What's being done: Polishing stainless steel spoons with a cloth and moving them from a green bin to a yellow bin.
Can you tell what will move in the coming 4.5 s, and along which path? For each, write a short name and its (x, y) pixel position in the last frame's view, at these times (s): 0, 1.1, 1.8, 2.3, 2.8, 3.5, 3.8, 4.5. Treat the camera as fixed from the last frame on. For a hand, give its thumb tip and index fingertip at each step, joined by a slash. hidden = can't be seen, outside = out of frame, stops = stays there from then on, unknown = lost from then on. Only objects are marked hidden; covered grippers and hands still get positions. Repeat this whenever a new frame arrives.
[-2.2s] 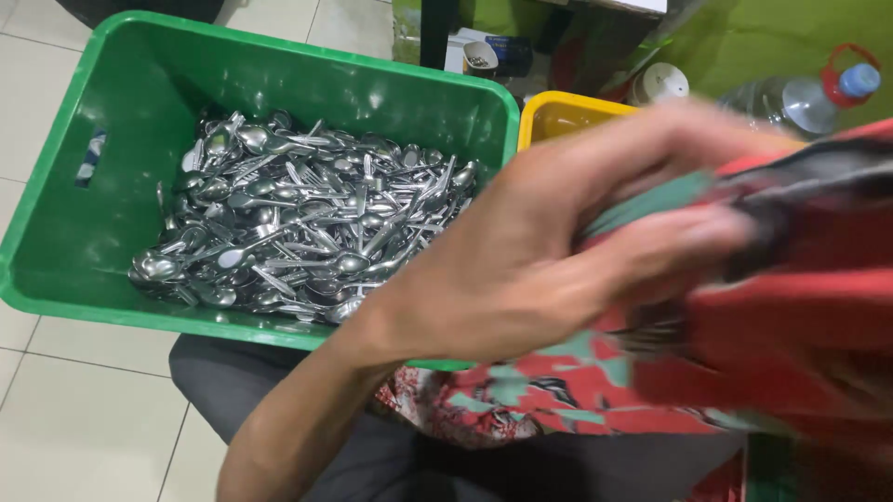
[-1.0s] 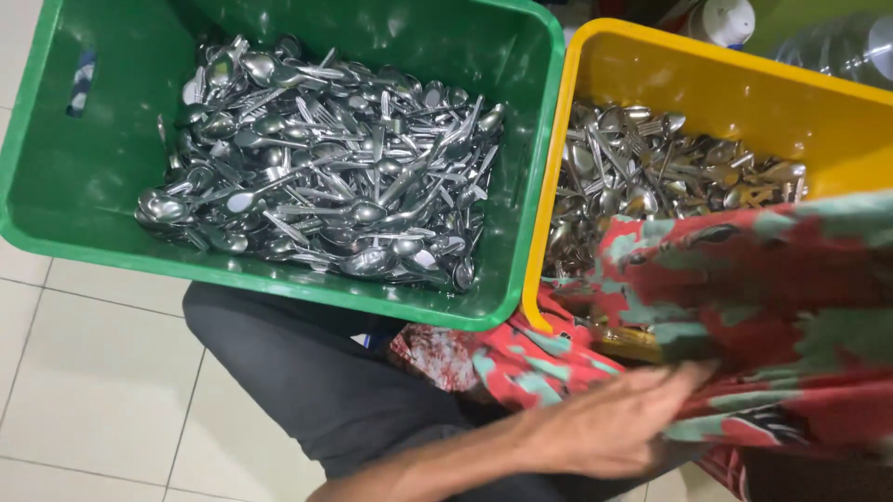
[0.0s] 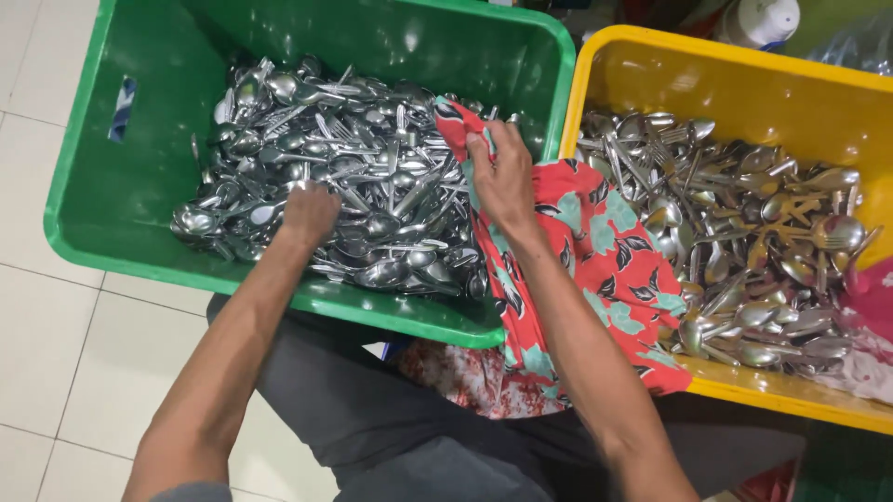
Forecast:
steel spoon: hidden (410, 207) (417, 205) (412, 190) (410, 217) (435, 188) (417, 195) (441, 165)
left hand: (326, 206)/(324, 208) (398, 232)/(415, 248) (398, 235)/(416, 250) (394, 232)/(406, 243) (405, 241)/(415, 251) (394, 244)/(411, 256) (394, 237)/(414, 237) (427, 232)/(441, 239)
right hand: (472, 139)/(471, 137) (433, 181)/(436, 176) (447, 173)/(449, 164) (454, 166)/(451, 144) (429, 195)/(420, 189) (468, 140)/(471, 147) (447, 167)/(439, 135) (445, 163)/(439, 164)

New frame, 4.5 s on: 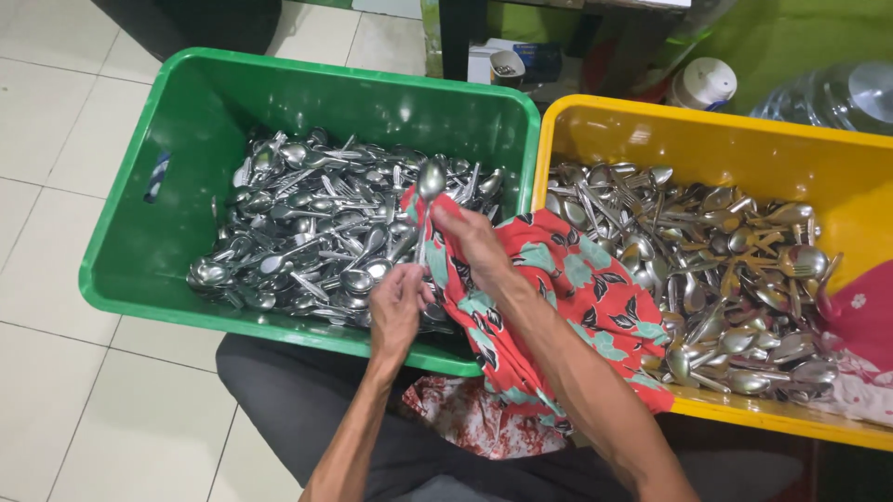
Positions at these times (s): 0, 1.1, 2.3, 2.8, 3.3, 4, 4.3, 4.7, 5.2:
steel spoon: (427, 209) (408, 214) hidden hidden hidden hidden hidden hidden hidden
steel spoon: hidden hidden (338, 257) (372, 259) (350, 268) (432, 152) (421, 156) (337, 161) (407, 244)
left hand: (416, 268)/(430, 274) (409, 230)/(412, 227) (327, 261)/(324, 271) (366, 240)/(359, 264) (331, 254)/(328, 276) (460, 291)/(464, 305) (439, 253)/(424, 249) (348, 194)/(374, 191) (394, 266)/(414, 281)
right hand: (430, 207)/(426, 209) (416, 243)/(419, 255) (425, 217)/(428, 237) (383, 254)/(382, 246) (394, 283)/(404, 292) (444, 206)/(434, 214) (441, 206)/(434, 217) (421, 251)/(411, 257) (411, 238)/(416, 237)

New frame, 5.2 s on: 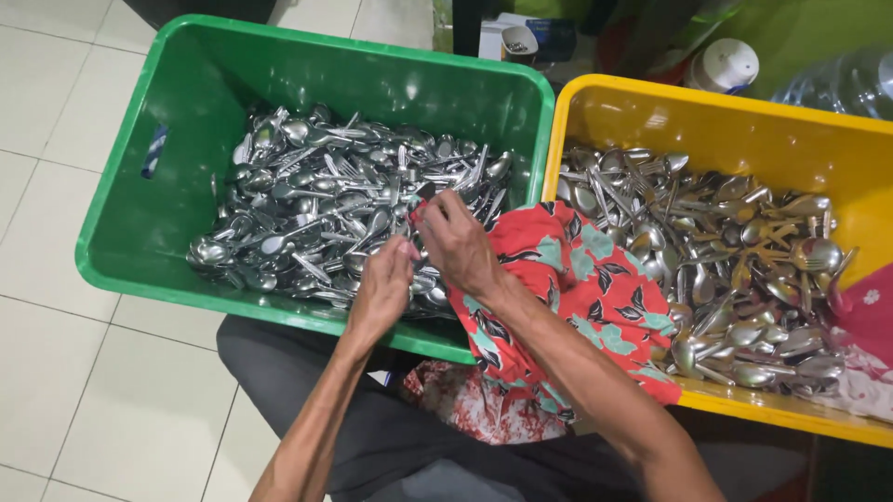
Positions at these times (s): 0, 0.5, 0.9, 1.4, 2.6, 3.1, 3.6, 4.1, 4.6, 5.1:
steel spoon: (417, 223) (399, 220) (421, 234) (409, 233) (390, 221) (377, 216) (399, 217) (390, 225) (693, 203) hidden
left hand: (403, 246)/(422, 261) (395, 254)/(410, 249) (410, 264)/(427, 261) (403, 262)/(418, 266) (373, 200)/(397, 200) (384, 210)/(415, 215) (390, 238)/(401, 231) (384, 265)/(383, 237) (574, 292)/(572, 242) (344, 249)/(336, 248)
right hand: (421, 217)/(426, 216) (422, 214)/(418, 202) (436, 195)/(429, 190) (408, 227)/(414, 229) (400, 246)/(393, 253) (401, 252)/(414, 269) (419, 223)/(417, 208) (414, 226)/(415, 219) (441, 223)/(444, 220) (433, 203)/(439, 208)

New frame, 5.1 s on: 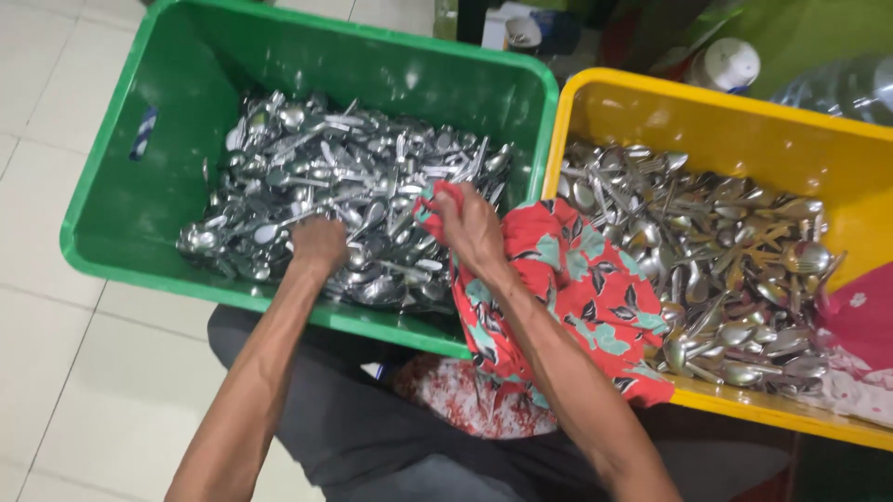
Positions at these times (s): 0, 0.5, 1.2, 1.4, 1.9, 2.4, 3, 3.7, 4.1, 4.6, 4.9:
steel spoon: hidden hidden (343, 186) (359, 194) (400, 203) (359, 175) (434, 138) (378, 166) (404, 202) (411, 224) (409, 230)
left hand: (341, 246)/(333, 244) (353, 241)/(350, 240) (335, 187)/(333, 183) (354, 182)/(353, 181) (388, 182)/(390, 181) (356, 165)/(356, 166) (468, 276)/(459, 272) (391, 191)/(417, 189) (385, 228)/(409, 234) (399, 250)/(420, 268) (388, 266)/(413, 269)
right hand: (433, 201)/(438, 206) (431, 207)/(437, 213) (443, 198)/(442, 206) (421, 204)/(415, 210) (408, 226)/(410, 234) (406, 233)/(417, 248) (447, 193)/(445, 210) (424, 224)/(422, 237) (443, 201)/(441, 189) (421, 208)/(423, 215) (442, 195)/(441, 196)

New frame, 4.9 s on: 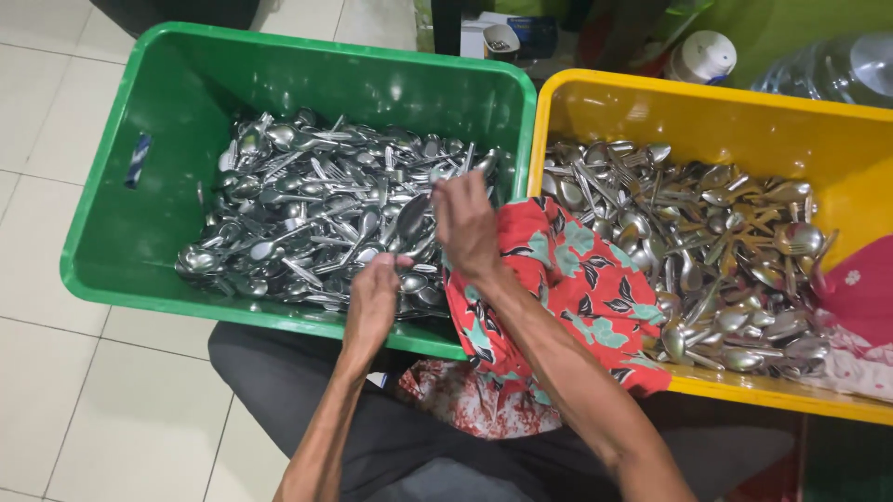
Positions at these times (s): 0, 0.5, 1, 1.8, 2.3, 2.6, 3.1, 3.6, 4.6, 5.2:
steel spoon: (406, 230) (395, 250) (413, 241) (405, 238) (401, 252) (427, 236) (394, 240) (379, 231) (401, 237) (399, 249)
left hand: (387, 266)/(412, 268) (388, 260)/(408, 269) (396, 273)/(405, 282) (387, 276)/(397, 281) (395, 273)/(406, 274) (421, 273)/(438, 276) (392, 213)/(389, 209) (360, 203)/(387, 216) (390, 257)/(404, 241) (393, 273)/(401, 269)
right hand: (436, 194)/(435, 195) (399, 227)/(395, 222) (413, 213)/(404, 212) (427, 205)/(430, 209) (408, 218)/(411, 222) (439, 202)/(435, 200) (398, 242)/(414, 262) (401, 259)/(399, 250) (403, 238)/(406, 238) (437, 265)/(427, 239)

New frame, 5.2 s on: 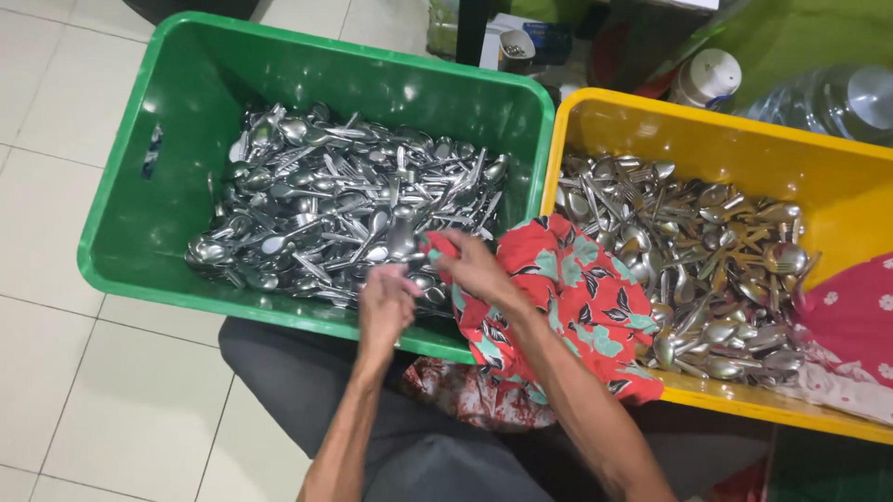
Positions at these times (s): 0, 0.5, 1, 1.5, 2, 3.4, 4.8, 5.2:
steel spoon: (399, 251) (666, 227) hidden hidden hidden hidden hidden hidden
large steel serving spoon: hidden hidden hidden (384, 204) (350, 245) (423, 247) (434, 269) (396, 256)
left hand: (393, 275)/(401, 271) (505, 254)/(512, 240) (418, 227)/(408, 219) (385, 204)/(377, 201) (340, 283)/(331, 282) (401, 300)/(409, 298) (413, 316)/(430, 324) (394, 308)/(402, 309)
right hand: (437, 268)/(427, 242) (431, 298)/(440, 276) (438, 285)/(439, 266) (434, 270)/(435, 268) (433, 277)/(427, 242) (478, 230)/(477, 216) (455, 234)/(458, 233) (503, 221)/(493, 208)

